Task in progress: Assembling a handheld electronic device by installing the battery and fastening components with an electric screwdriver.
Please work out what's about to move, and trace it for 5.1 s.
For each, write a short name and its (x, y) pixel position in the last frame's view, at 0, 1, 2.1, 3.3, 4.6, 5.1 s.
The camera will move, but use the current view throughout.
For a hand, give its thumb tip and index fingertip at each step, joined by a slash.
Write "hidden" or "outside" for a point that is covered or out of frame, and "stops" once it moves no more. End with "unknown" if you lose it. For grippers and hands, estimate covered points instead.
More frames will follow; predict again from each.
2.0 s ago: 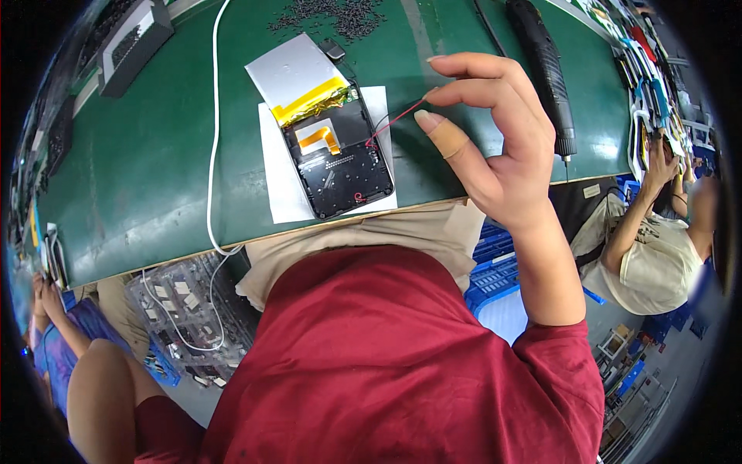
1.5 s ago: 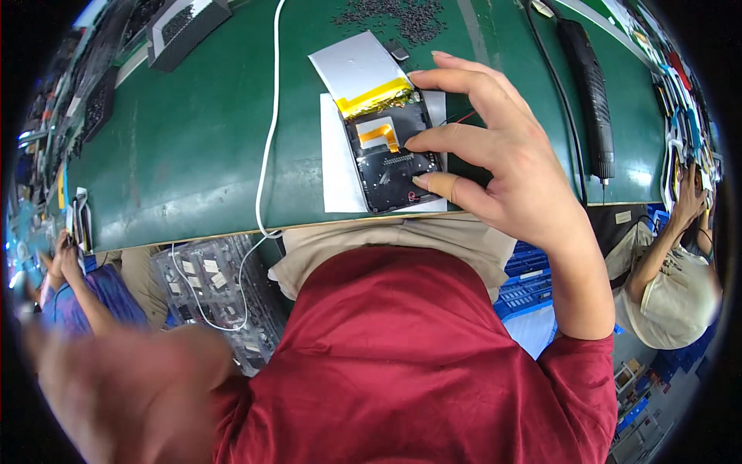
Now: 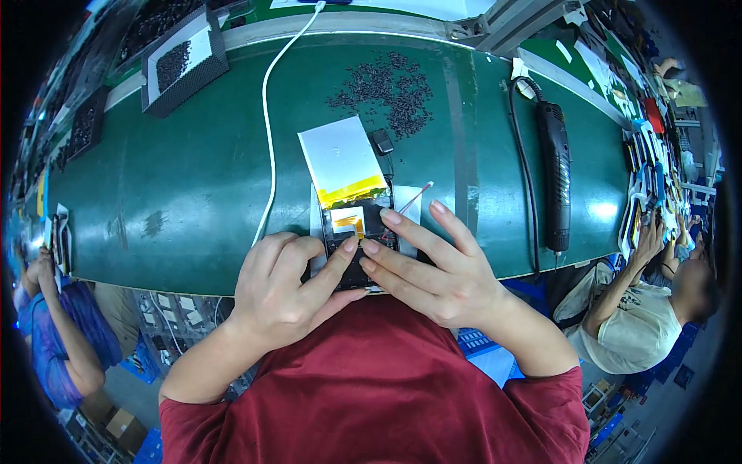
black corded electric screwdriver: (555, 176) (657, 183) (581, 75) (548, 87) (527, 98) (554, 118)
left hand: (349, 293)/(350, 245) (339, 275)/(333, 228) (390, 82)/(392, 68) (420, 92)/(415, 81) (423, 106)/(411, 95) (436, 120)/(427, 108)
right hand: (393, 281)/(376, 263) (608, 179)/(645, 160) (563, 30)/(555, 23) (626, 65)/(593, 31) (648, 91)/(602, 58) (632, 119)/(596, 76)

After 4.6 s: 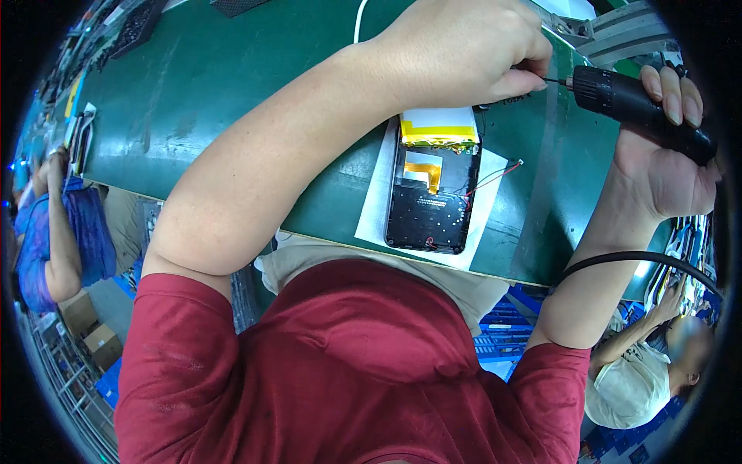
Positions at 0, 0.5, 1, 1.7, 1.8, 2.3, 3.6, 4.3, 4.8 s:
open black handheld device with attached silver battery: (432, 193) (432, 193) (432, 193) (441, 188) (443, 190) (450, 190) (445, 188) (444, 194) (440, 181)
black corded electric screwdriver: (640, 110) (645, 141) (683, 223) (584, 395) (568, 399) (547, 371) (607, 170) (535, 115) (673, 354)
left hand: (529, 82)/(518, 67) (534, 102)/(529, 87) (542, 123)/(531, 106) (401, 266)/(440, 210) (403, 256)/(443, 213) (406, 250)/(443, 210) (411, 236)/(446, 205) (412, 230)/(434, 202) (407, 235)/(435, 201)

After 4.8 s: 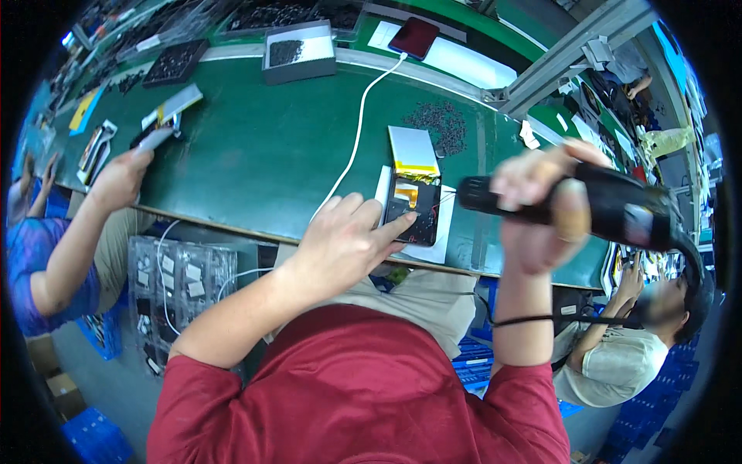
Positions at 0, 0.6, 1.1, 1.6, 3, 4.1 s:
open black handheld device with attached silver battery: (413, 206) (400, 205) (377, 198) (366, 183) (396, 217) (396, 217)
black corded electric screwdriver: (568, 203) (582, 165) (558, 133) (564, 133) (561, 153) (527, 192)
left hand: (393, 248)/(411, 219) (379, 252)/(396, 215) (420, 267)/(447, 222) (400, 244)/(425, 202) (447, 171)/(448, 160) (411, 202)/(411, 185)
right hand: (552, 187)/(560, 133) (555, 139)/(559, 125) (533, 103)/(537, 96) (539, 107)/(538, 98) (587, 137)/(565, 104) (589, 190)/(545, 112)

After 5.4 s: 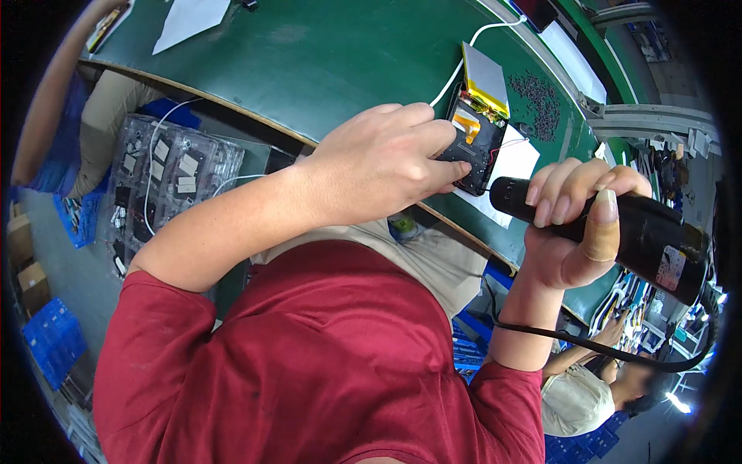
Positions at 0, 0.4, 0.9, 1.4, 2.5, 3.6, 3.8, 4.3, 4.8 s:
open black handheld device with attached silver battery: (473, 142) (472, 146) (470, 144) (477, 168) stops
black corded electric screwdriver: (601, 229) (608, 234) (628, 146) (637, 163) (632, 172) (650, 258) (649, 246) (665, 263) (670, 258)
left hand: (438, 189)/(467, 172) (434, 190)/(465, 172) (425, 191)/(445, 167) (475, 121)/(487, 104) (509, 122)/(516, 114) (543, 186)/(538, 168) (544, 181)/(540, 164) (540, 176)/(543, 164) (534, 172)/(542, 160)
right hand: (597, 201)/(612, 176) (571, 227)/(611, 173) (630, 109)/(626, 98) (661, 147)/(652, 126) (672, 185)/(666, 140) (676, 342)/(695, 221) (683, 325)/(693, 203) (684, 357)/(716, 232) unknown

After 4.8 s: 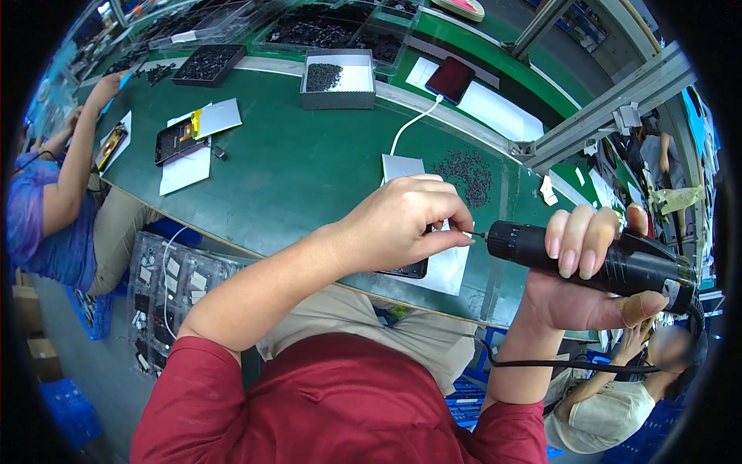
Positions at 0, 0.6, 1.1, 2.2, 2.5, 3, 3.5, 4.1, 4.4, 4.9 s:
open black handheld device with attached silver battery: (409, 267) (409, 267) (412, 246) (413, 243) (419, 241) (413, 244) (401, 237) stops
black corded electric screwdriver: (591, 258) (544, 233) (534, 244) (491, 219) (494, 228) (514, 214) (540, 167) (558, 192) (552, 197) (528, 216)
left hand: (459, 239)/(461, 228) (437, 223)/(436, 211) (401, 283)/(433, 239) (400, 277)/(414, 238) (403, 276)/(417, 240) (398, 285)/(416, 245) (390, 281)/(406, 239) (428, 203)/(433, 190) (429, 201)/(427, 193) (418, 213)/(414, 201)
right hand: (659, 320)/(636, 185) (653, 325)/(594, 144) (641, 281)/(563, 155) (581, 217)/(488, 141) (575, 231)/(507, 182) (578, 228)/(510, 130) (545, 133)/(516, 116) (621, 199)/(567, 129) (623, 207)/(566, 130) (622, 235)/(543, 122)

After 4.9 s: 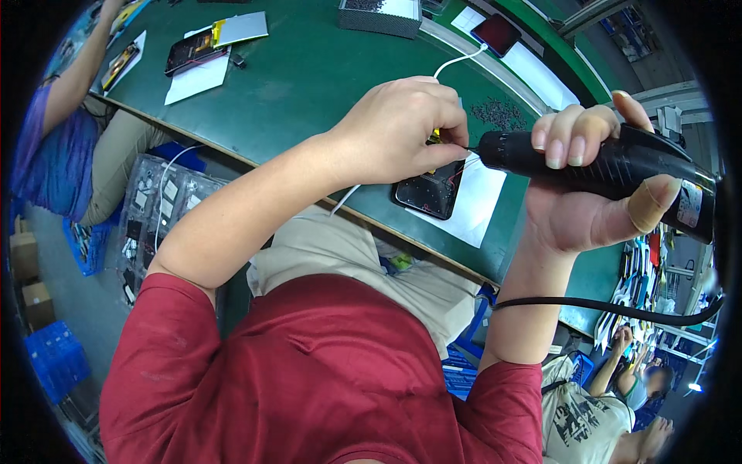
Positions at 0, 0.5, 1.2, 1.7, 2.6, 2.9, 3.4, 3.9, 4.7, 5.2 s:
open black handheld device with attached silver battery: (431, 183) (427, 177) (425, 186) (400, 184) (400, 184) (432, 175) (440, 179) stops
black corded electric screwdriver: (597, 166) (538, 161) (471, 146) (519, 189) (505, 165) (646, 196) (566, 207) (568, 201) stops
small black wired speaker module: (489, 154) (489, 154) (489, 154) (489, 154) (489, 154) (489, 154) (489, 154) (489, 154) (490, 157) (484, 133)
left hand: (453, 153)/(451, 138) (403, 211)/(412, 146) (409, 209)/(412, 149) (403, 207)/(386, 163) (401, 210)/(388, 163) (398, 215)/(420, 141) (479, 116)/(488, 94) (468, 116)/(471, 113) (484, 147)/(475, 140) (457, 136)/(467, 98)
right hand: (676, 220)/(614, 79) (561, 153)/(470, 76) (437, 142)/(421, 79) (357, 143)/(399, 85) (384, 119)/(390, 91) (714, 210)/(649, 98) (552, 188)/(575, 192) (469, 168)/(492, 149) (479, 174)/(495, 158) (486, 161)/(482, 165)

